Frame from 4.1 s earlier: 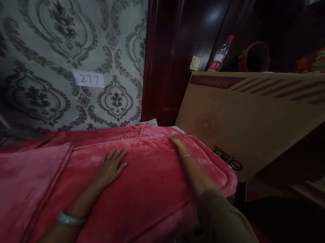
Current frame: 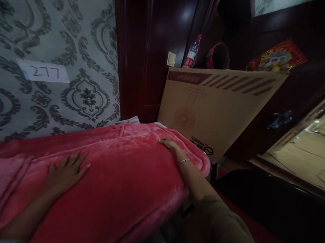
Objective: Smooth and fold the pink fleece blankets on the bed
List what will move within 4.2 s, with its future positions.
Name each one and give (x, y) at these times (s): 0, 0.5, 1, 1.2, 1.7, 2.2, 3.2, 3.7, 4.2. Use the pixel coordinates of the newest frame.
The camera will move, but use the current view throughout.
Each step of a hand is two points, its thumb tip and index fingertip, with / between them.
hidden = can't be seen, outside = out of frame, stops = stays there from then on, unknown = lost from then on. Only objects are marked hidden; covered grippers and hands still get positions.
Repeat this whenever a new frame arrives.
pink fleece blanket: (109, 186) (109, 181) (109, 182) (109, 182) (108, 184) (114, 189) (122, 170) (125, 176) (130, 173)
left hand: (86, 164)/(85, 153) (84, 165)/(83, 154) (84, 167)/(84, 155) (84, 167)/(84, 155) (84, 167)/(83, 155) (86, 167)/(82, 156) (150, 128)/(149, 129) (149, 128)/(148, 130) (151, 125)/(149, 127)
right hand: (157, 141)/(159, 143) (149, 132)/(148, 134) unknown

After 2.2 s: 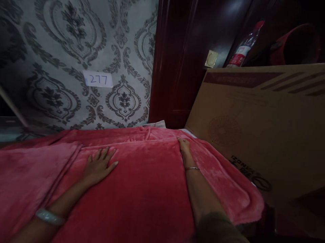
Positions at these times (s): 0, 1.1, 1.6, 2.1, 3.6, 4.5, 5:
pink fleece blanket: (135, 189) (145, 173) (147, 181) (152, 181) (139, 191) (135, 191) (128, 197)
left hand: (115, 161)/(114, 150) (177, 134)/(176, 135) (177, 134)/(175, 136) (179, 131)/(176, 133) (138, 144)/(138, 137) (121, 156)/(119, 145) (119, 156)/(120, 145)
right hand: (178, 137)/(181, 142) (180, 133)/(183, 139) (189, 152)/(195, 158) (225, 205)/(225, 210) (168, 158)/(167, 146) (175, 145)/(176, 140) (121, 171)/(121, 158)

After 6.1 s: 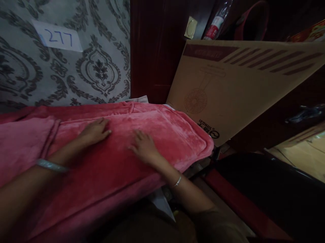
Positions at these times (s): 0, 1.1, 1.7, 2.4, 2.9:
left hand: (109, 132)/(107, 122) (98, 143)/(94, 131) (98, 149)/(96, 139) (96, 147)/(95, 138) (96, 145)/(95, 136)
right hand: (130, 146)/(131, 133) (130, 136)/(128, 124) (125, 122)/(126, 116) (150, 129)/(151, 122) (167, 141)/(168, 133)

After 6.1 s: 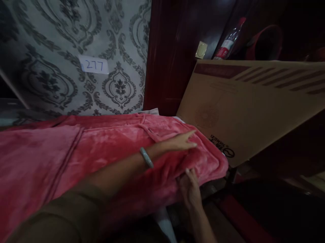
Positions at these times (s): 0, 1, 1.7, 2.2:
left hand: (191, 143)/(195, 133) (148, 160)/(150, 148) (146, 161)/(150, 148) (150, 151)/(154, 145)
right hand: (184, 169)/(184, 161) (185, 143)/(183, 137) (168, 126)/(170, 128) (177, 131)/(174, 130)

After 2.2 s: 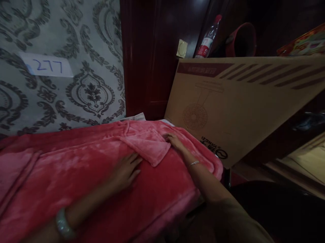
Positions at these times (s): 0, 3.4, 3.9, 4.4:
pink fleece blanket: (107, 179) (132, 172) (123, 176) (110, 183)
right hand: (167, 138)/(163, 138) (196, 175)/(196, 173) (196, 175)/(195, 171) (186, 168)/(185, 160)

